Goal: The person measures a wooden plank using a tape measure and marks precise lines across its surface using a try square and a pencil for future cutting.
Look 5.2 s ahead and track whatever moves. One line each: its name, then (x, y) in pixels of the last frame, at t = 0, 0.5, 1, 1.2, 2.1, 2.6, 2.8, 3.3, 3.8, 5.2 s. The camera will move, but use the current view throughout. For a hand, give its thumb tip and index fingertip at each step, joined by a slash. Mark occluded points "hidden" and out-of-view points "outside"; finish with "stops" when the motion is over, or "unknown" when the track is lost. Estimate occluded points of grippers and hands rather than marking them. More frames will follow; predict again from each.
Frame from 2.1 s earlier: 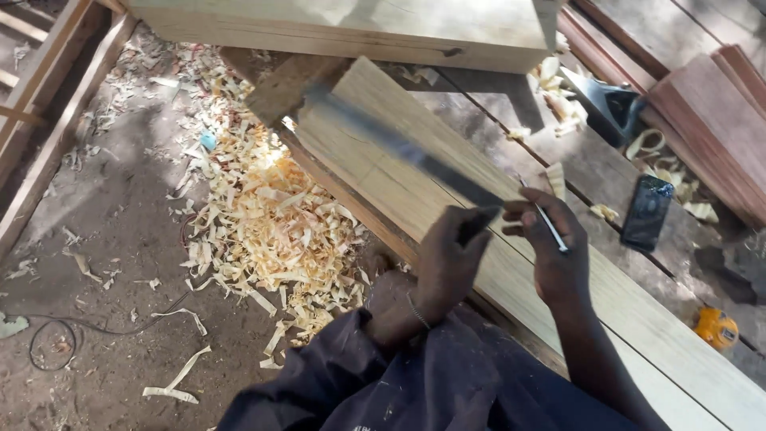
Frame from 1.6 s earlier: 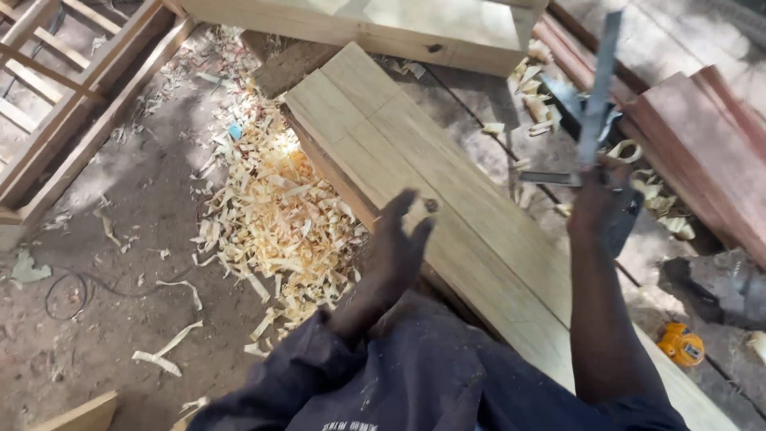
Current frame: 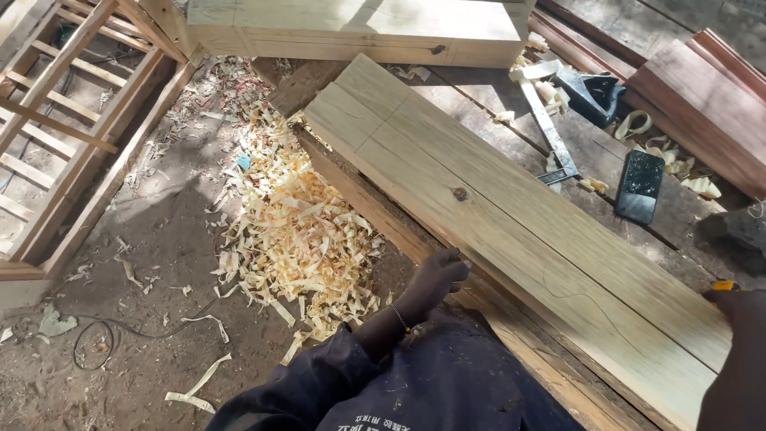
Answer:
yellow tape measure: (723, 286) (723, 286) (723, 286) outside outside outside outside outside outside outside
left hand: (471, 266)/(465, 253) (448, 250)/(439, 243) (445, 255)/(449, 257) (452, 265)/(454, 261) (538, 312)/(528, 313) (566, 344)/(547, 346) (573, 360)/(557, 364) (589, 376)/(572, 381) (598, 376)/(547, 339) (595, 369)/(543, 335)

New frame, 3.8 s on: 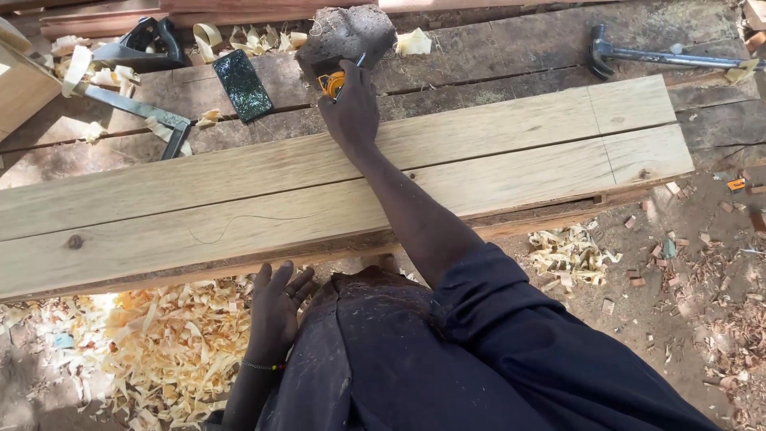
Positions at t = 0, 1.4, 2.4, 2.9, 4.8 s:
yellow tape measure: (333, 84) (253, 132) (173, 244) (117, 322) outside
left hand: (287, 264)/(267, 265) (285, 260)/(270, 263) (231, 281)/(234, 285) (194, 264)/(196, 239) (49, 305)/(85, 294)

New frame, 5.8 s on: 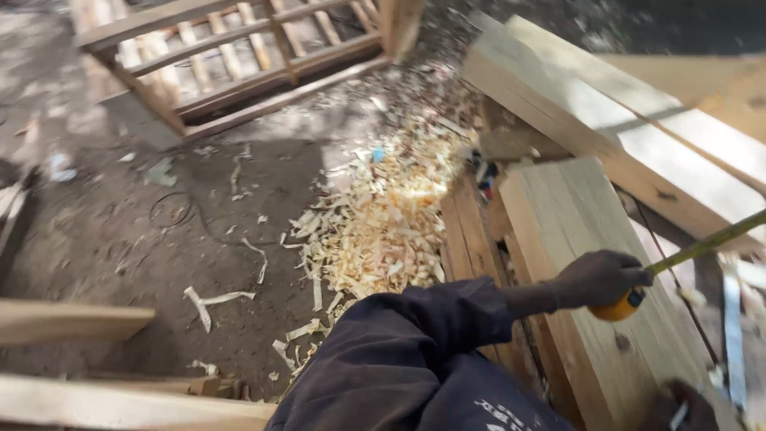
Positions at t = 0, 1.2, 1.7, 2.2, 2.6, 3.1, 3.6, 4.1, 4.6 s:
silver pencil: (679, 415) hidden hidden (694, 413) (679, 414) (681, 400) stops
yellow tape measure: (616, 304) (624, 353) (631, 356) (626, 345) (617, 335) (615, 331) stops
left hand: (648, 271)/(647, 284) (670, 334)/(674, 345) (671, 337)/(679, 349) (671, 328)/(670, 344) (660, 320)/(655, 333) (665, 325)/(665, 335) (663, 326)/(664, 334) (660, 322)/(658, 334) (659, 315)/(651, 328)
right hand: (663, 391)/(670, 381) (607, 300)/(603, 292) unknown

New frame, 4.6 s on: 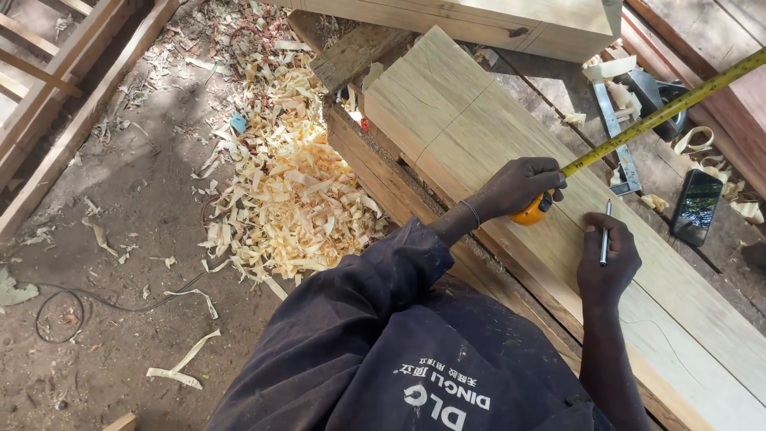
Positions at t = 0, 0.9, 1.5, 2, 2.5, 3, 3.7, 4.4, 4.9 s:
silver pencil: (606, 233) (606, 232) (607, 232) (605, 240) (691, 369) outside outside outside outside
yellow tape measure: (531, 210) (531, 207) (534, 207) (539, 205) (546, 202) (558, 206) (684, 267) outside outside
left hand: (563, 177)/(561, 190) (563, 176)/(557, 190) (564, 177)/(559, 190) (572, 181)/(568, 187) (565, 176)/(563, 182) (570, 179)/(564, 190) (703, 235)/(692, 240) (765, 333)/(751, 334) outside
right hand: (595, 226)/(591, 216) (595, 226)/(591, 216) (595, 225)/(591, 215) (597, 227)/(594, 216) (698, 365)/(722, 355) outside outside outside outside

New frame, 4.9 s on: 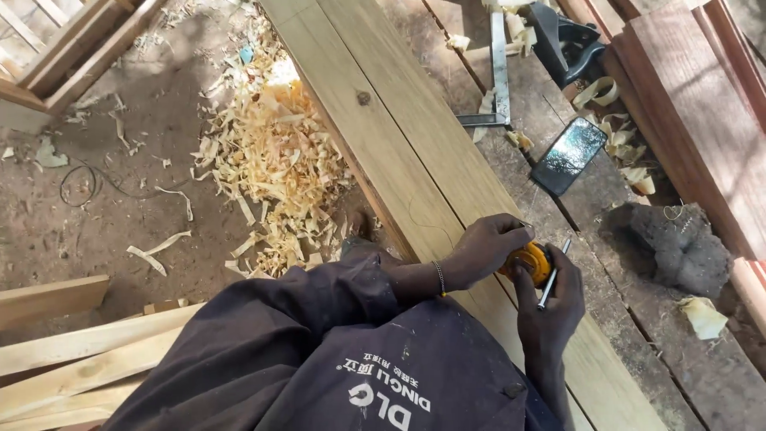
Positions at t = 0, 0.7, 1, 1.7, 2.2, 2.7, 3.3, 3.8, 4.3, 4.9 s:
silver pencil: (554, 273) (554, 287) (543, 295) (614, 294) (604, 270) (556, 268) (553, 266) (560, 313) (544, 354) (553, 331)
yellow tape measure: (528, 263) (532, 274) (523, 280) (587, 268) (584, 262) (580, 263) stops
pale wooden plank with a knot: (443, 239) (443, 239) (443, 239) (443, 239) (443, 239) (451, 252) (432, 254) (427, 257) (432, 277) (429, 249)
left hand: (532, 229)/(530, 242) (534, 245)/(528, 258) (519, 254)/(518, 260) (444, 214)/(453, 208) (326, 162)/(309, 171) (388, 156)/(363, 161) (374, 163)/(364, 157) (364, 170)/(356, 155) (356, 178)/(363, 163) (358, 176)/(357, 159)
right hand: (519, 267)/(549, 248) (520, 276)/(551, 257) (517, 283)/(534, 263) (582, 273)/(611, 255) (578, 272)/(590, 253) (538, 249)/(540, 237) (541, 242)/(540, 236) (550, 298)/(543, 289) (523, 355)/(523, 352) (527, 338)/(521, 325)

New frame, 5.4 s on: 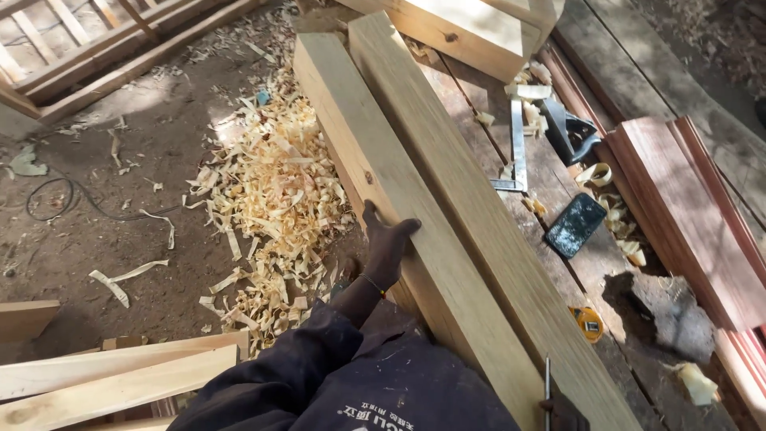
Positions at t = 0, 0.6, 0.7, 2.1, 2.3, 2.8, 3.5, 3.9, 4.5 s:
metal try square: (518, 152) (518, 152) (518, 152) (533, 131) (519, 121) (410, 145) (371, 110) (385, 103) (389, 99)
silver pencil: (547, 385) (537, 392) (540, 402) hidden (536, 126) (489, 138) (426, 156) (444, 172) (454, 138)
pale wooden plank with a knot: (449, 287) (457, 322) (455, 312) (446, 264) (463, 268) (457, 260) stops
left hand: (418, 224)/(373, 204) (416, 223)/(390, 212) (417, 223)/(385, 214) (413, 239)/(369, 213) (417, 234)/(376, 208) (369, 160)/(387, 175) (333, 142)/(333, 139) (351, 130)/(350, 128) (354, 127)/(353, 127)
right hand: (551, 410)/(545, 400) outside/(534, 399) (526, 424)/(536, 399) (508, 161)/(508, 149) (511, 132)/(512, 117) (397, 150)/(402, 150) (424, 169)/(425, 149) (449, 162)/(444, 145) (438, 126)/(436, 120)

